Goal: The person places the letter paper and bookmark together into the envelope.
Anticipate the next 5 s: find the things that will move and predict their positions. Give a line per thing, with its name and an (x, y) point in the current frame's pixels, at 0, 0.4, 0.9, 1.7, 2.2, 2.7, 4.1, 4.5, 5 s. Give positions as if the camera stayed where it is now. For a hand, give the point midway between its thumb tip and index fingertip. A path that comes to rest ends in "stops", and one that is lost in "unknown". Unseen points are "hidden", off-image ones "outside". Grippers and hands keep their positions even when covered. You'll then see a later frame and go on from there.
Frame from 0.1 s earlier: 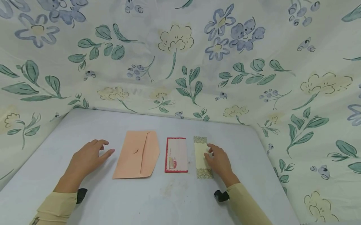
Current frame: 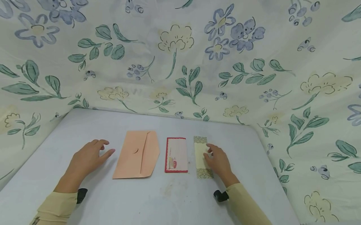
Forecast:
left hand: (103, 148) (104, 149) (108, 148) (111, 148) (116, 148) (120, 148) (131, 154) stops
right hand: (196, 149) (194, 149) (190, 150) (185, 151) (182, 151) (178, 152) (170, 152) (168, 153) (165, 153)

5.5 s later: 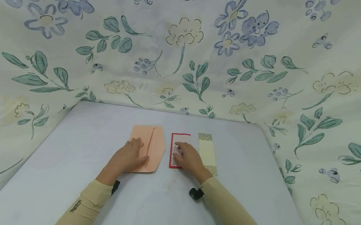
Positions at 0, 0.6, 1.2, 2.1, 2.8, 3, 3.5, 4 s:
left hand: (136, 148) (138, 147) (138, 148) (147, 150) stops
right hand: (165, 148) (160, 148) (155, 148) stops

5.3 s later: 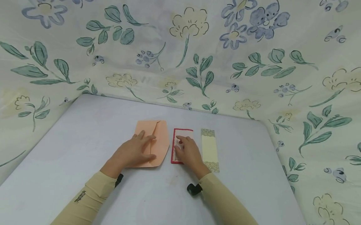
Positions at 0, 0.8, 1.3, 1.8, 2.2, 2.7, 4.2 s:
right hand: (167, 141) (173, 140) (177, 141) (177, 141) (177, 141) (177, 143) (180, 136)

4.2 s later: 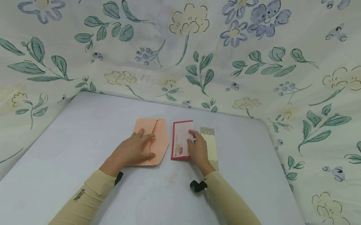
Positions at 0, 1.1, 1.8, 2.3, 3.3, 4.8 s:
red-bordered letter paper: (182, 140) (179, 138) (174, 138) (174, 138) (168, 140) (159, 142)
right hand: (179, 134) (176, 132) (172, 133) (172, 133) (166, 136) (156, 140)

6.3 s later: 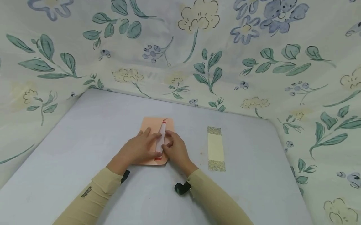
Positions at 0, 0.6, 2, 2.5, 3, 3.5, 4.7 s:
right hand: (155, 138) (153, 138) (170, 138) (175, 137) (180, 137) (184, 138) (195, 139)

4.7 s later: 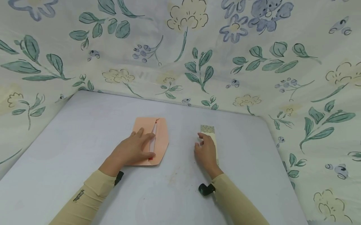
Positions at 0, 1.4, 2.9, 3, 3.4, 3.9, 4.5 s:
cream bookmark with patterned ends: (210, 139) (210, 139) (209, 145) stops
right hand: (188, 138) (198, 140) (199, 140) (199, 140) (199, 140) (200, 139) (203, 139)

